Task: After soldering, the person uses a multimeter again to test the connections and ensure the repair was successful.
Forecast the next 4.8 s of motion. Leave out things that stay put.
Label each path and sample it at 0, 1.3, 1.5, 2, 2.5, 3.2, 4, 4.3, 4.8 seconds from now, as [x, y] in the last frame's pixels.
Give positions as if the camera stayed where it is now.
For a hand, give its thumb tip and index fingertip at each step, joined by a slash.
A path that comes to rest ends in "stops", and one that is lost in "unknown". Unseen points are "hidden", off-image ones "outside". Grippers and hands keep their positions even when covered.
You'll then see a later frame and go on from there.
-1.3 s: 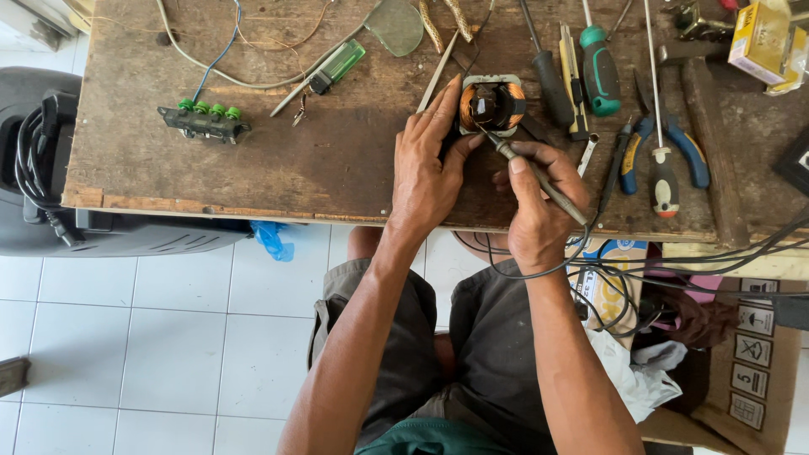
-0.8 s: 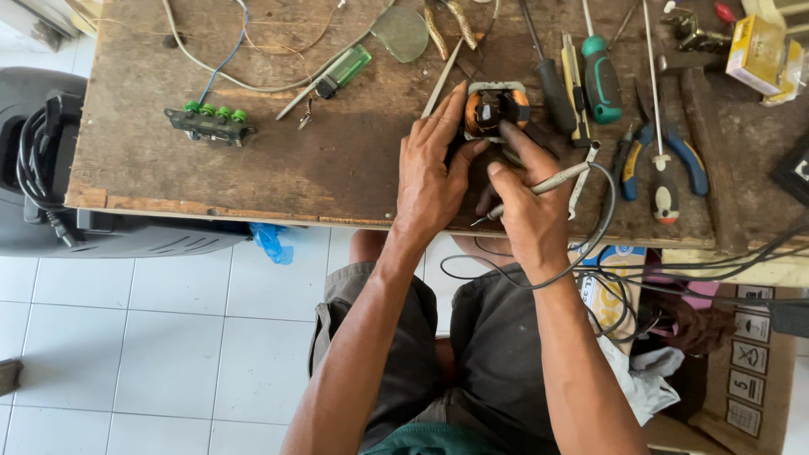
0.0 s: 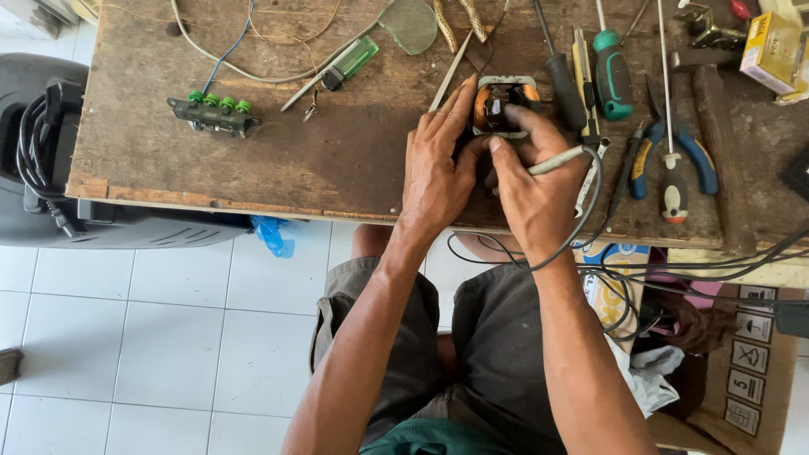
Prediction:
motor stator with copper windings: [504, 105] [506, 106] [505, 106] [507, 108] [510, 115] [497, 126] stops
grey corded soldering iron: [537, 168] [540, 162] [542, 163] [567, 170] [582, 162] [560, 190] stops
left hand: [482, 141]/[474, 77] [484, 140]/[475, 78] [483, 140]/[475, 77] [482, 144]/[475, 80] [476, 133]/[471, 83] [463, 123]/[469, 105] [468, 126]/[472, 108] [470, 128]/[476, 109] [469, 130]/[465, 105]
right hand: [495, 140]/[499, 110] [501, 145]/[494, 128] [496, 143]/[494, 131] [519, 134]/[524, 122] [529, 148]/[539, 92] [502, 157]/[532, 113] stops

